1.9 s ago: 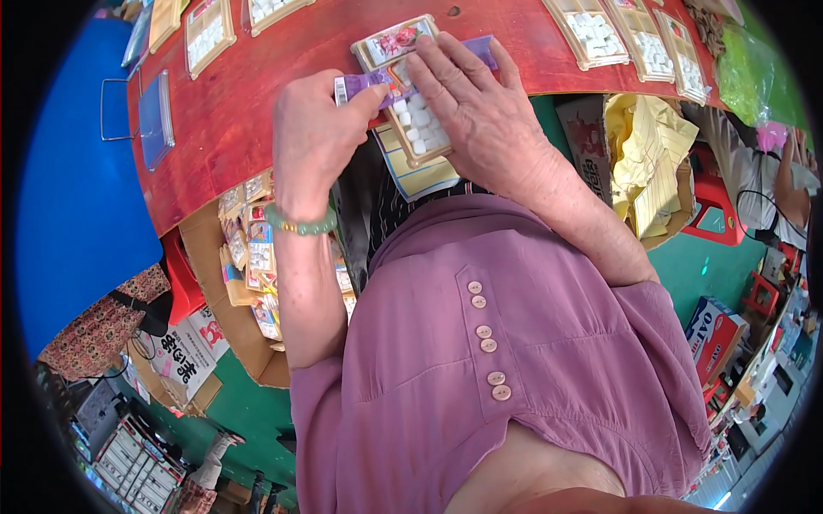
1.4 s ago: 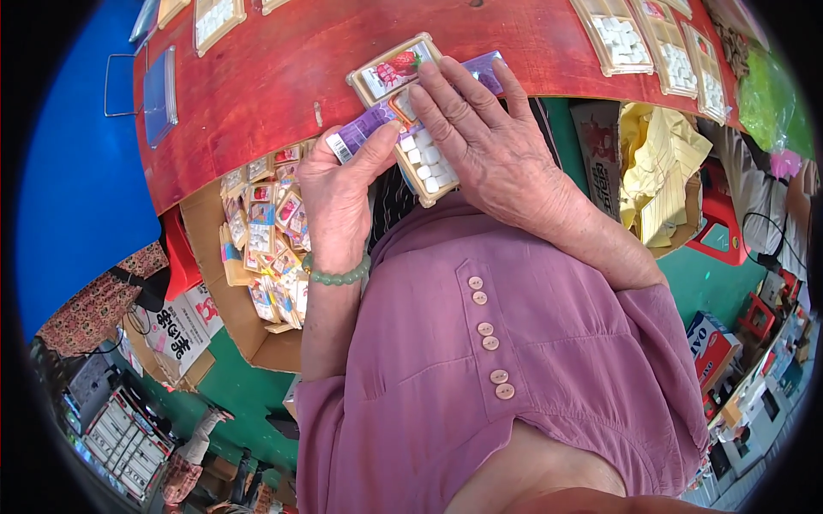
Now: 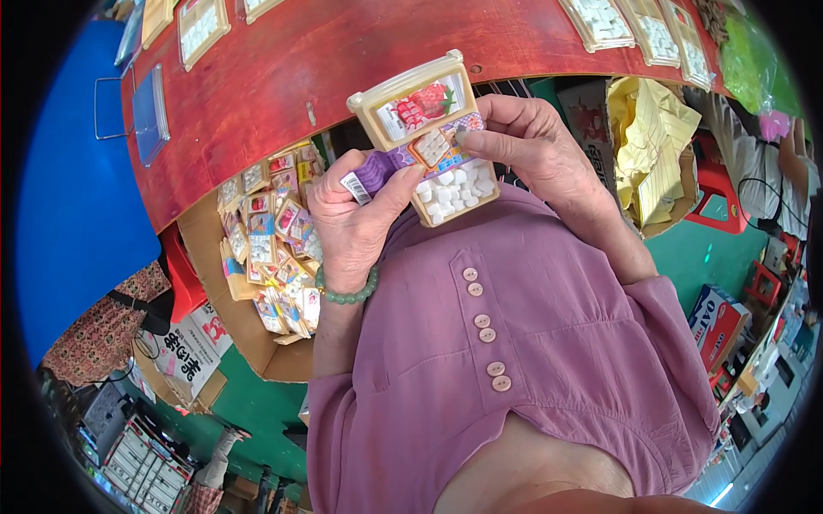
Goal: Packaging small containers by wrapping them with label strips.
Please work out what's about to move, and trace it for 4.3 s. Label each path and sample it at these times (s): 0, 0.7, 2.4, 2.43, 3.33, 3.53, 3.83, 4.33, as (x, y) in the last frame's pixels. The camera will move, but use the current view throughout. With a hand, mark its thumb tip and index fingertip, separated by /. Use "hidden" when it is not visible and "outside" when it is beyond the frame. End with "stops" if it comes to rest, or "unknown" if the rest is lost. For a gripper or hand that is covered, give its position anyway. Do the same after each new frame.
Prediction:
beige candy container with strawberry picture: (431, 144) (458, 190) (511, 268) (511, 269) (523, 245) (521, 188) (499, 151) (414, 158)
purple label strip: (431, 149) (441, 221) (482, 266) (482, 268) (490, 248) (486, 200) (458, 178) hidden
left hand: (409, 168)/(400, 161) (421, 225)/(403, 205) (493, 267)/(482, 238) (493, 264)/(483, 238) (498, 234)/(475, 219) (478, 190)/(470, 182) (478, 200)/(464, 169) (414, 186)/(406, 171)
right hand: (464, 144)/(443, 125) (485, 204)/(456, 176) (524, 248)/(507, 249) (524, 250)/(508, 252) (613, 272)/(505, 227) (527, 199)/(517, 185) (495, 186)/(490, 159) (434, 181)/(426, 149)

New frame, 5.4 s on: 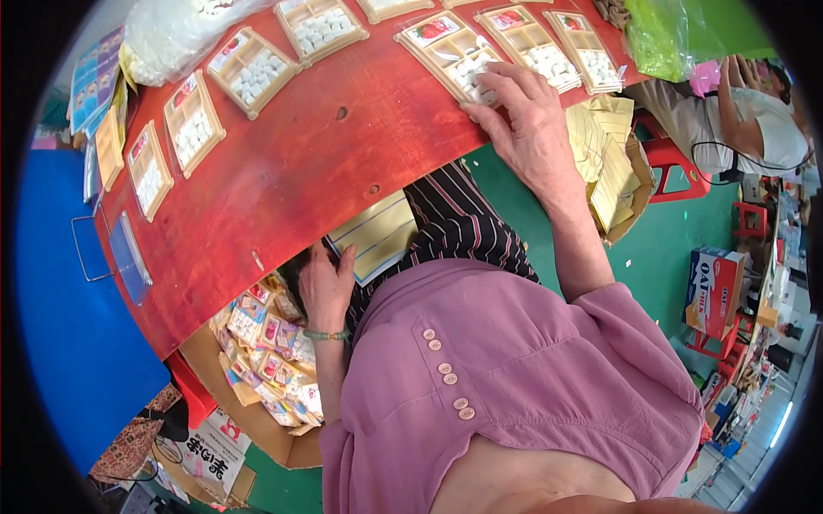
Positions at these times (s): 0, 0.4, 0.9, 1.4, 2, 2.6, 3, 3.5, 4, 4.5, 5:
beige candy container with strawberry picture: (453, 57) (435, 67) (391, 114) (416, 138) stops
pink label strip: hidden hidden hidden hidden hidden (345, 225) (350, 228) (358, 226) (356, 225) (358, 225) (364, 224)
left hand: (347, 254)/(319, 236) (346, 239)/(329, 230) (361, 254)/(362, 249) (383, 272)/(384, 262) (319, 241)/(322, 237) (342, 251)/(347, 248) (356, 252)/(363, 249) (363, 250)/(370, 251) (362, 251)/(368, 249) (365, 251)/(372, 249) (372, 251)/(377, 251)
right hand: (473, 108)/(483, 81) (434, 125)/(438, 97) (399, 157)/(392, 135) (388, 256)/(377, 234) (395, 265)/(397, 257) (368, 239)/(365, 230) (370, 242)/(362, 232) (379, 243)/(372, 234) (380, 246)/(372, 239) stops

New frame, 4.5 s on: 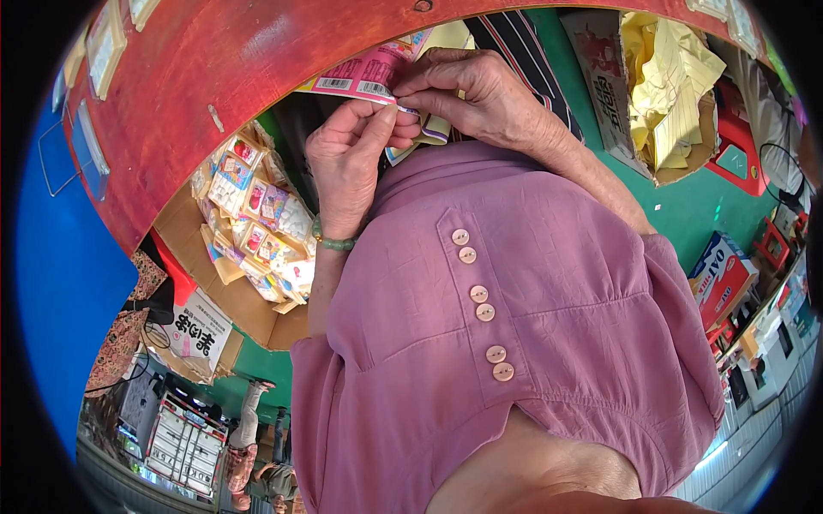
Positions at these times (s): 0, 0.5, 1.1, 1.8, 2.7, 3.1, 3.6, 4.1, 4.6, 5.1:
pink label strip: (383, 71) (391, 70) (392, 70) (390, 68) (561, 36) (621, 39) (440, 70) (410, 93) (452, 119) outside
yellow label backing sheet: (419, 85) (424, 83) (425, 83) (422, 81) (386, 93) (396, 83) (405, 82) stops
left hand: (386, 108)/(397, 106) (397, 108)/(404, 111) (401, 108)/(408, 110) (399, 104)/(409, 109) (352, 122)/(361, 131) (343, 125)/(346, 144) (423, 102)/(444, 121) (388, 139)/(405, 140) (395, 182)/(408, 179) (380, 12)/(369, 2)
right hand: (411, 104)/(400, 91) (417, 105)/(409, 92) (417, 99)/(411, 88) (412, 102)/(411, 89) (566, 9)/(552, 7) (658, 64)/(649, 55) (458, 118)/(460, 110) (510, 80)/(509, 69) (521, 66)/(510, 63) (620, 10)/(619, 5)

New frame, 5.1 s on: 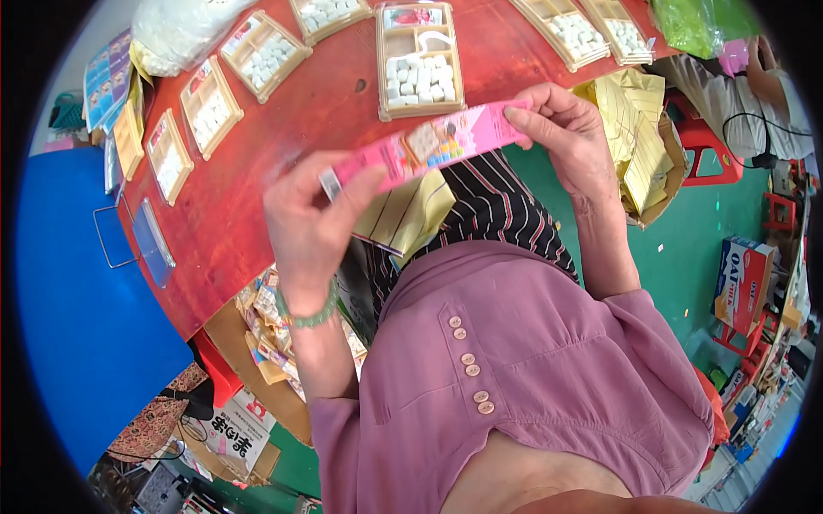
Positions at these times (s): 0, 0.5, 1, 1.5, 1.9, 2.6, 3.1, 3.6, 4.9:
beige candy container with strawberry picture: (418, 60) (418, 60) (418, 60) (418, 60) (418, 60) (418, 60) (418, 60) (418, 60) (427, 75)
pink label strip: (431, 144) (416, 45) (417, 42) (417, 42) (417, 43) (420, 45) (423, 45) (424, 43) (423, 61)
left hand: (373, 171)/(366, 163) (364, 44)/(362, 44) (374, 42)/(368, 48) (376, 44)/(368, 50) (378, 45)/(370, 52) (380, 45)/(373, 56) (390, 48)/(370, 63) (394, 47)/(364, 60) (402, 75)/(374, 94)
right hand: (510, 114)/(509, 110) (489, 35)/(495, 42) (483, 30)/(493, 42) (477, 32)/(490, 41) (476, 38)/(487, 43) (478, 40)/(490, 43) (473, 42)/(487, 39) (497, 43)/(513, 16) (427, 161)/(430, 58)

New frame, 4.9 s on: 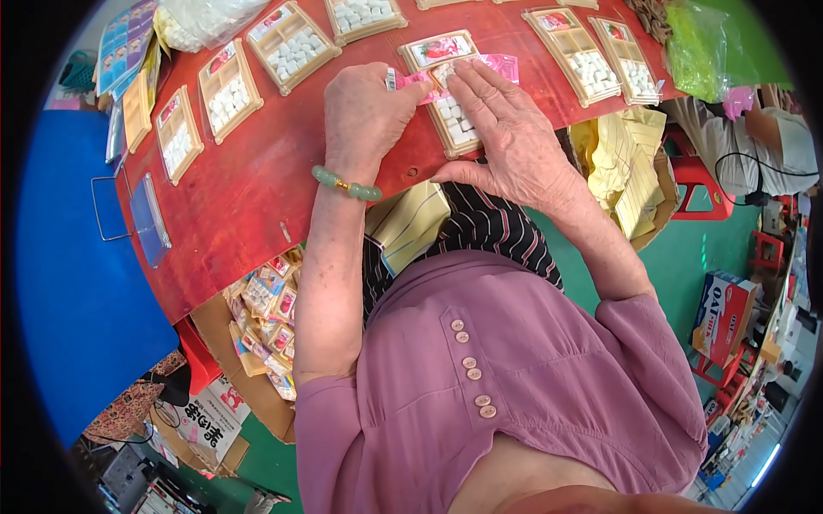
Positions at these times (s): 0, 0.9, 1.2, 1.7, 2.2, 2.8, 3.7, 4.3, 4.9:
left hand: (425, 88)/(394, 102) (421, 90)/(414, 103) (421, 88)/(417, 100) (416, 84)/(414, 89) (418, 82)/(413, 82) (428, 81)/(424, 88) (433, 85)/(431, 97) (437, 81)/(434, 92) (442, 80)/(439, 85)
right hand: (440, 175)/(457, 75) (444, 173)/(460, 85) (447, 171)/(463, 89) (447, 172)/(467, 89) (444, 171)/(467, 87) (426, 167)/(461, 86) (456, 61)/(445, 33) (411, 32)/(422, 46) (395, 31)/(393, 38)

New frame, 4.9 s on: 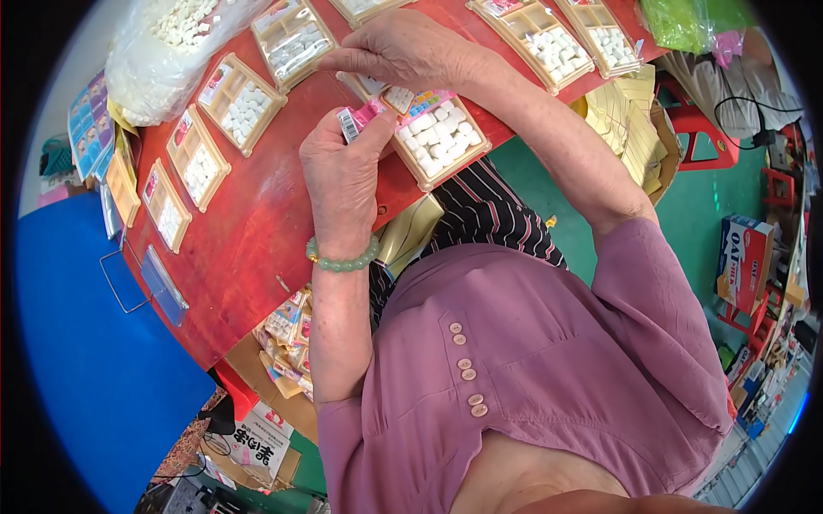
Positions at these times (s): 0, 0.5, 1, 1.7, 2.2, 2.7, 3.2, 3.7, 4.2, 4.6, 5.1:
beige candy container with strawberry picture: (418, 116) (391, 144) (359, 172) (353, 197) (373, 219) (403, 247) (377, 218) (398, 206) (422, 234) (439, 280) (467, 320)
pink label strip: (404, 100) (379, 127) (357, 163) (351, 194) (370, 223) (406, 261) (376, 226) (401, 214) (415, 269) (407, 295) (427, 305)
left hand: (388, 110)/(386, 115) (349, 135)/(346, 134) (325, 186)/(315, 182) (322, 222)/(309, 212) (338, 245)/(326, 237) (377, 266)/(368, 239) (351, 241)/(336, 221) (377, 229)/(369, 212) (392, 275)/(381, 257) (418, 315)/(416, 291) (439, 328)/(422, 225)
right hand: (328, 69)/(334, 70) (312, 89)/(313, 82) (415, 142)/(399, 102) (397, 153)/(394, 164) (412, 181)/(392, 187) (440, 246)/(371, 191) (415, 209)/(417, 195) (421, 225)/(399, 190) (456, 230)/(423, 211) (450, 281)/(430, 270) (448, 324)/(427, 299)

